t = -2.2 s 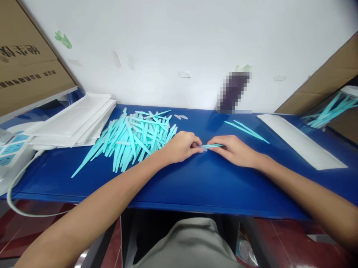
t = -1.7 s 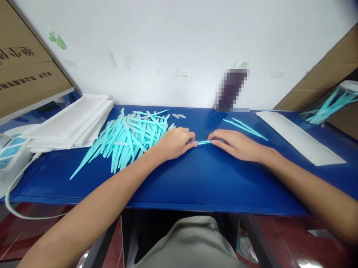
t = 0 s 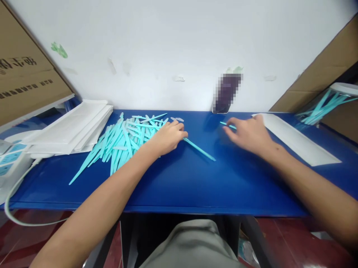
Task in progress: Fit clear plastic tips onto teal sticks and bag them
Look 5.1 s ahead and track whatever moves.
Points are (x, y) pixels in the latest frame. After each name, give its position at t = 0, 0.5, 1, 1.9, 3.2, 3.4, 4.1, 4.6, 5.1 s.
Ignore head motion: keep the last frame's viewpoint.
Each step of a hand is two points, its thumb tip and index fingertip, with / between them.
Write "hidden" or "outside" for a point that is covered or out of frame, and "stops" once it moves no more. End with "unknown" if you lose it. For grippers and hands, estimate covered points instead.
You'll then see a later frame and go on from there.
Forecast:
pair of teal sticks: (239, 130) (239, 129) (232, 132) (216, 139) (214, 139) (215, 140) (215, 136) (214, 138) (215, 139)
pair of clear plastic tips: (177, 119) (177, 119) (195, 132) (198, 151) (199, 150) (199, 152) (191, 147) (193, 150) (195, 149)
left hand: (179, 138)/(183, 139) (168, 120)/(177, 114) (184, 132)/(187, 136) (196, 151)/(200, 150) (197, 151)/(200, 150) (198, 151)/(201, 152) (195, 150)/(196, 150) (197, 152)/(195, 152) (192, 148)/(194, 148)
right hand: (223, 128)/(227, 129) (238, 129)/(235, 124) unknown

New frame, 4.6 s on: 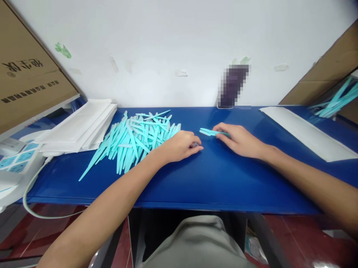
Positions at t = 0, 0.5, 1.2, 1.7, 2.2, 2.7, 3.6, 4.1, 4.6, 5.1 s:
pair of teal sticks: (220, 134) (221, 134) (216, 139) (215, 140) (214, 142) (209, 144) (192, 126) (181, 128) stops
pair of clear plastic tips: (198, 146) (200, 145) (198, 142) (198, 142) (197, 143) (198, 144) (179, 117) hidden hidden hidden
left hand: (202, 148)/(200, 148) (197, 144)/(199, 144) (197, 143)/(198, 144) (197, 142)/(199, 145) (196, 142)/(198, 144) (198, 144)/(201, 146) (191, 136)/(192, 134) (209, 148)/(207, 136) (194, 139)/(194, 139) (208, 149)/(201, 152)
right hand: (217, 135)/(213, 136) (218, 135)/(213, 135) (219, 139)/(210, 139) (218, 140)/(210, 140) (220, 141)/(206, 141) (213, 144)/(200, 144) (210, 142)/(215, 148) (211, 138)/(215, 145) (211, 139)/(213, 145) (210, 145)/(204, 142)

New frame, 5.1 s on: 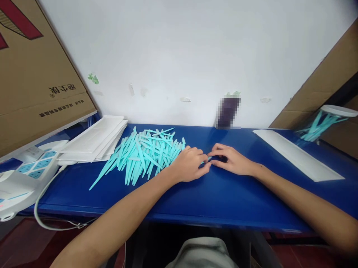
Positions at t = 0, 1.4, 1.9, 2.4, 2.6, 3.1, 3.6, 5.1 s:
white padded envelope: (93, 138) (93, 140) (90, 132) (244, 185) (234, 203) (220, 194) (220, 195) (227, 200)
pair of teal sticks: (184, 145) (184, 145) (184, 151) (200, 150) (205, 150) (209, 150) stops
left hand: (209, 164)/(203, 167) (132, 121)/(122, 114) (120, 123)/(104, 114) (208, 177)/(230, 162) (228, 229)/(244, 199) (183, 142)/(182, 142) (173, 147)/(176, 147) (192, 157)/(190, 155)
right hand: (211, 161)/(205, 158) (196, 158)/(192, 152) (179, 153)/(189, 153) (191, 154)/(191, 155) (208, 151)/(203, 149) (217, 146)/(215, 147) (203, 178)/(198, 176) (213, 152)/(207, 151)

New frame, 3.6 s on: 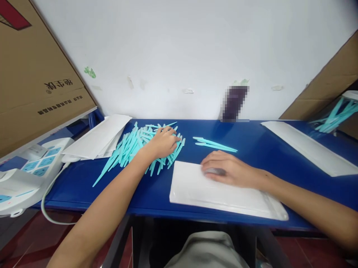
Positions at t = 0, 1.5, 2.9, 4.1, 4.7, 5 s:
white padded envelope: (225, 191) (233, 196) stops
left hand: (175, 142)/(179, 142) (196, 152)/(193, 150) (167, 137)/(172, 136) (148, 119)/(149, 122) (156, 135)/(158, 134) (150, 120)/(152, 119)
right hand: (207, 174)/(202, 171) (218, 146)/(211, 145) (219, 148)/(217, 149) (201, 139)/(199, 137) (173, 120)/(172, 121) (166, 128)/(173, 128)

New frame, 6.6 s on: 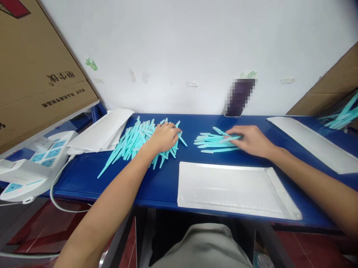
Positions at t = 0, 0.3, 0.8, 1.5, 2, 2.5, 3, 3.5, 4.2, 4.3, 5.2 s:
left hand: (176, 134)/(180, 132) (181, 132)/(183, 131) (196, 140)/(199, 137) (201, 149)/(204, 146) (198, 144)/(200, 139) (198, 144)/(201, 141) (198, 145)/(200, 141) (200, 146)/(200, 141) (203, 150)/(205, 145) (204, 152)/(206, 147) (222, 168)/(223, 158)
right hand: (231, 138)/(224, 138) (232, 141)/(224, 140) (232, 144)/(226, 143) (226, 150)/(220, 147) (225, 142)/(223, 142) (222, 146)/(214, 142) (222, 145)/(215, 141) (221, 145)/(215, 141) (222, 148)/(217, 147) (222, 147)/(217, 146) (221, 150)/(211, 136)

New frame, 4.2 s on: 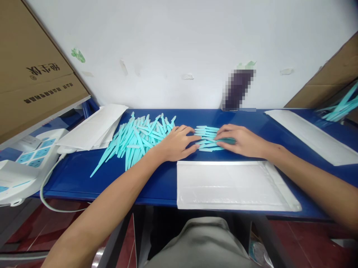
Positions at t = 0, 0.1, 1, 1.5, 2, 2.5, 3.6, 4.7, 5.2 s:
white padded envelope: (234, 185) (234, 185) (234, 185) (209, 190) (168, 191) (173, 194) (202, 167) (250, 123) (240, 146)
bundle of teal sticks: (217, 138) (217, 139) (220, 137) (227, 137) (229, 142) (236, 149) (260, 112) hidden hidden
left hand: (199, 146)/(201, 140) (200, 148)/(202, 143) (218, 164)/(220, 154) (212, 206)/(218, 171) (171, 193)/(179, 163) (177, 195)/(187, 167) (220, 176)/(205, 136) (250, 154)/(227, 109) (240, 169)/(238, 148)
right hand: (218, 143)/(213, 142) (219, 142)/(214, 142) (217, 146)/(207, 132) (226, 140)/(225, 141) (224, 144)/(230, 146) (231, 152)/(234, 156) (241, 119)/(238, 127) (267, 42)/(279, 59) (297, 123)/(301, 123)

